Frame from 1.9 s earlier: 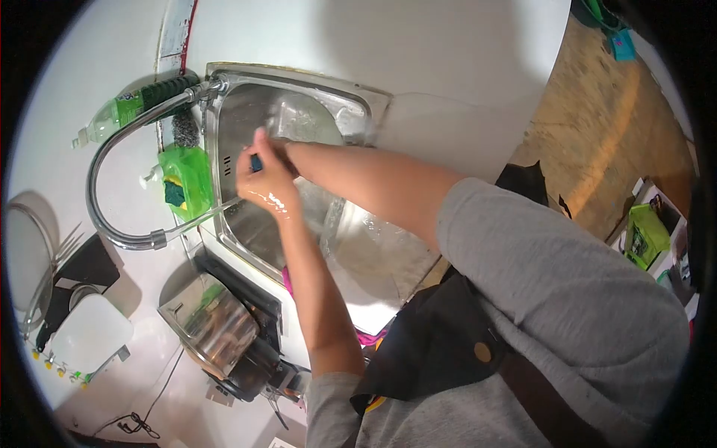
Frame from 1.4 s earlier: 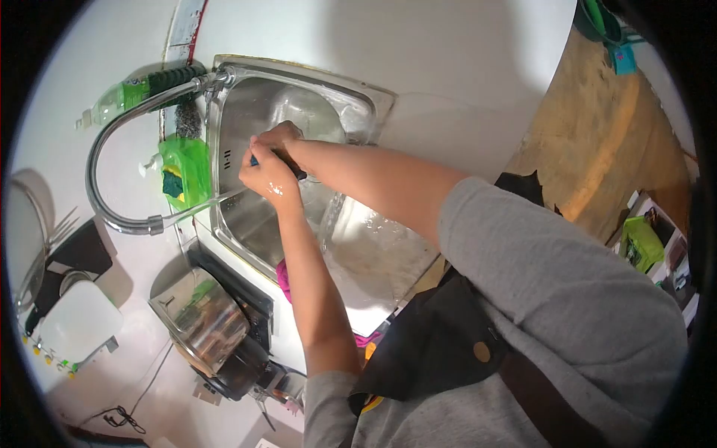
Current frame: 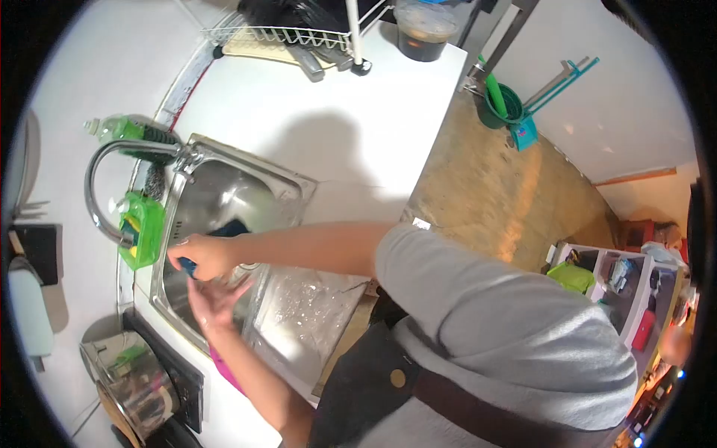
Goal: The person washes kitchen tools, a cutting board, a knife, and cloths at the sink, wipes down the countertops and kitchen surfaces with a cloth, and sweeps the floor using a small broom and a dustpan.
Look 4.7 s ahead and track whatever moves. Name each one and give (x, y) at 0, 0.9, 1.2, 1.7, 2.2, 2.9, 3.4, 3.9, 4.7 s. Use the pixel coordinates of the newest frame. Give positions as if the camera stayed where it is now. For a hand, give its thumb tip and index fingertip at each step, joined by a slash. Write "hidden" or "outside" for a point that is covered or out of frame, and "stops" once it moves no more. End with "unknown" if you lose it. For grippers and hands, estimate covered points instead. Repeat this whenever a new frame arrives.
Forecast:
teal cloth: (207, 249) (190, 270) (199, 276) (185, 268) (194, 223) (208, 296) (178, 294) (183, 302) (192, 317)
left hand: (189, 270)/(209, 256) (169, 289)/(175, 250) (189, 267)/(198, 246) (176, 264)/(185, 269) (221, 245)/(216, 250) (172, 277)/(182, 267) (150, 279)/(169, 300) (229, 259)/(228, 255) (169, 315)/(169, 309)
right hand: (200, 275)/(183, 270) (186, 247)/(186, 240) (170, 246)/(176, 245) (163, 251)/(156, 255) (184, 226)/(193, 228) (202, 336)/(197, 324) (160, 273)/(165, 279) (171, 295)/(173, 283) (206, 326)/(200, 301)

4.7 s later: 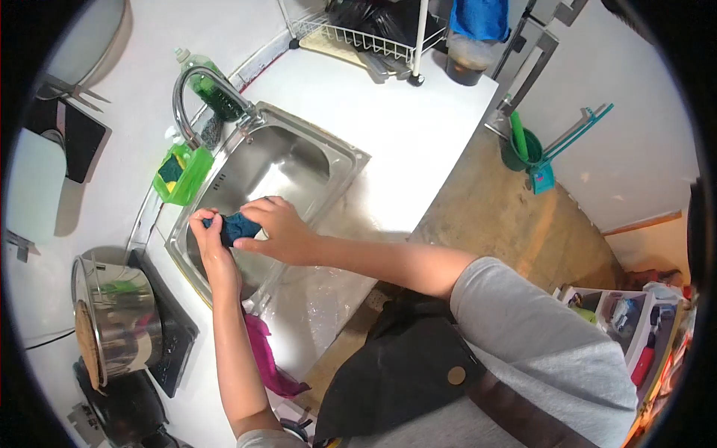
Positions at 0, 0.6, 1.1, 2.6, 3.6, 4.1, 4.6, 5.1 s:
teal cloth: (233, 228) (349, 191) (450, 131) (316, 111) (414, 139) (445, 77) (443, 106) (460, 115)
round lidded plastic tub: (468, 59) (468, 59) (468, 59) (468, 59) (464, 60) (482, 66) (466, 63) (447, 57)
left hand: (212, 216)/(213, 213) (346, 195)/(319, 156) (423, 88)/(415, 75) (302, 104)/(275, 110) (395, 129)/(391, 104) (452, 76)/(443, 57) (444, 110)/(433, 89) (476, 142)/(472, 113)
right hand: (244, 242)/(245, 220) (348, 131)/(351, 151) (479, 77)/(475, 77) (515, 154)/(514, 152) (464, 63)/(464, 36) (487, 73)/(484, 45) (464, 63)/(465, 38) (451, 51)/(456, 28)

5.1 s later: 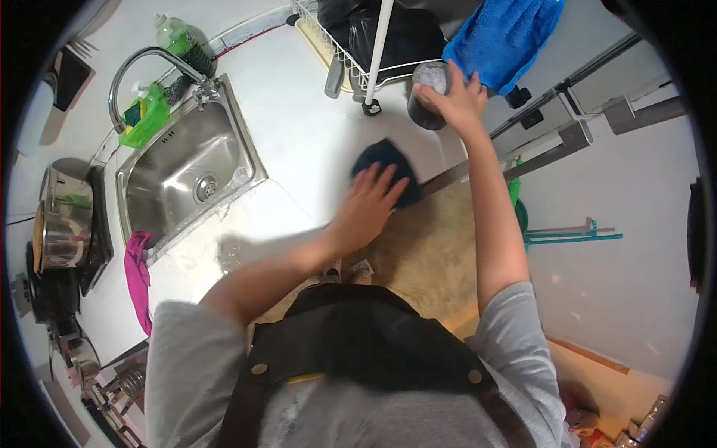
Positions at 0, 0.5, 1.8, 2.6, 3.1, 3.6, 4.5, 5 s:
teal cloth: (387, 171) (453, 150) (92, 331) (121, 316) (117, 321) (100, 333) (92, 364) (88, 371)
pink cloth: (138, 278) (138, 278) (156, 285) (139, 313) (140, 292) stops
small steel pot with meat and tongs: (83, 358) (83, 358) (83, 358) (83, 358) (83, 358) (81, 355) (73, 328) (73, 328)
left hand: (391, 210)/(402, 176) (449, 175)/(460, 154) (86, 325)/(83, 326) (124, 315)/(116, 301) (85, 381)/(96, 379) (87, 375)/(88, 367) (83, 398)/(85, 389) (116, 436)/(114, 430)
right hand: (421, 90)/(453, 64) (494, 196)/(512, 180) (124, 291)/(125, 274) (102, 319)/(98, 312) (116, 325)/(107, 307) (108, 343)/(97, 332) (97, 373)/(90, 369) (91, 375)/(86, 376)

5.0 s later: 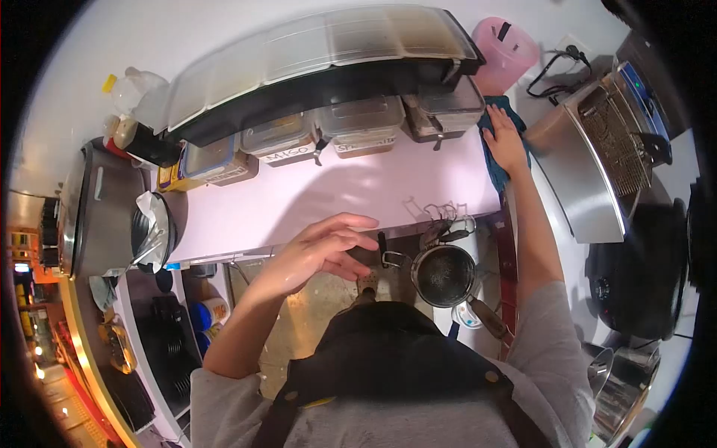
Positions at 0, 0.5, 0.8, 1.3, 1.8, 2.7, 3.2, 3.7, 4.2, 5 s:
teal cloth: (501, 137) (497, 195) (504, 201) (270, 232) (165, 223) (170, 200) (212, 215) (363, 207) (225, 241) (533, 418)
black plate with paper towels and tongs: (152, 230) (152, 230) (152, 230) (152, 232) (139, 283) (139, 289) (149, 248) (152, 232) stops
left hand: (351, 241)/(370, 226) (309, 258)/(313, 244) (235, 301)/(231, 282) (149, 262)/(161, 258) (135, 313)/(138, 302) (133, 318)/(136, 307) (140, 278)/(143, 269) (140, 260)/(149, 253) (148, 274)/(158, 271) (558, 424)/(573, 389)
right hand: (487, 131)/(490, 107) (495, 203)/(492, 186) (527, 167)/(515, 166) (260, 199)/(276, 186) (156, 198)/(152, 185) (155, 206)/(154, 191) (194, 218)/(196, 194) (357, 195)/(389, 179) (208, 249)/(206, 235) outside

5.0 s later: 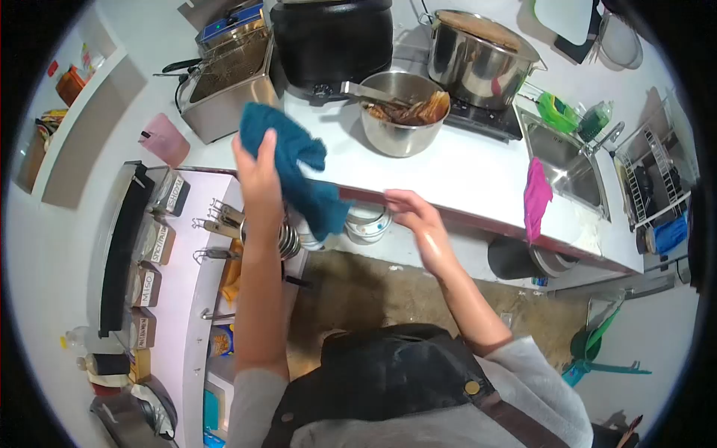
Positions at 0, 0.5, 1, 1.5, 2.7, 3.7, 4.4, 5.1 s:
teal cloth: (291, 166) (323, 120) (357, 160) (475, 169) (522, 125) (550, 170) (606, 205) (613, 169)
small steel pot with meat and tongs: (402, 113) (402, 113) (386, 102) (357, 108) stops
left hand: (273, 137)/(257, 131) (331, 119)/(322, 107) (362, 169)/(359, 153) (482, 192)/(492, 174) (530, 130)/(528, 118) (551, 175)/(551, 167) (613, 213)/(613, 200) (614, 185)/(616, 170)
right hand: (398, 221)/(386, 195) (476, 182)/(473, 169) (432, 98)/(434, 102) (448, 126)/(455, 117) (617, 238)/(616, 234) (623, 251)/(621, 247) (627, 294)/(626, 292) (631, 217)/(628, 216)

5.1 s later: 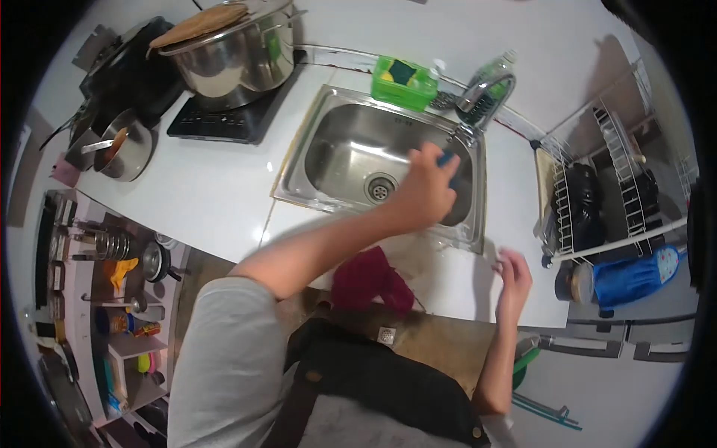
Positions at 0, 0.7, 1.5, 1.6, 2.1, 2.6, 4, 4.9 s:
teal cloth: (445, 160) (307, 106) (423, 97) (419, 92) (324, 91) (305, 132) (496, 136) (445, 111)
green soap dispenser caddy with sponge: (404, 83) (407, 83) (448, 183) (442, 172) (375, 75) (360, 71) stops
green dish soap bottle: (485, 90) (485, 90) (485, 90) (485, 90) (485, 90) (485, 90) (555, 168) (498, 91)
left hand: (443, 193)/(455, 163) (318, 127)/(315, 104) (424, 105)/(428, 103) (421, 110)/(426, 105) (329, 114)/(334, 100) (309, 157)/(316, 139) (495, 134)/(504, 134) (446, 120)/(455, 112)
right hand: (504, 258)/(499, 253) (421, 90)/(429, 89) (471, 197)/(480, 188) (464, 185)/(473, 177) (390, 86)/(396, 84) (411, 92)/(409, 96) (576, 132)/(583, 140) (515, 58)/(524, 66)

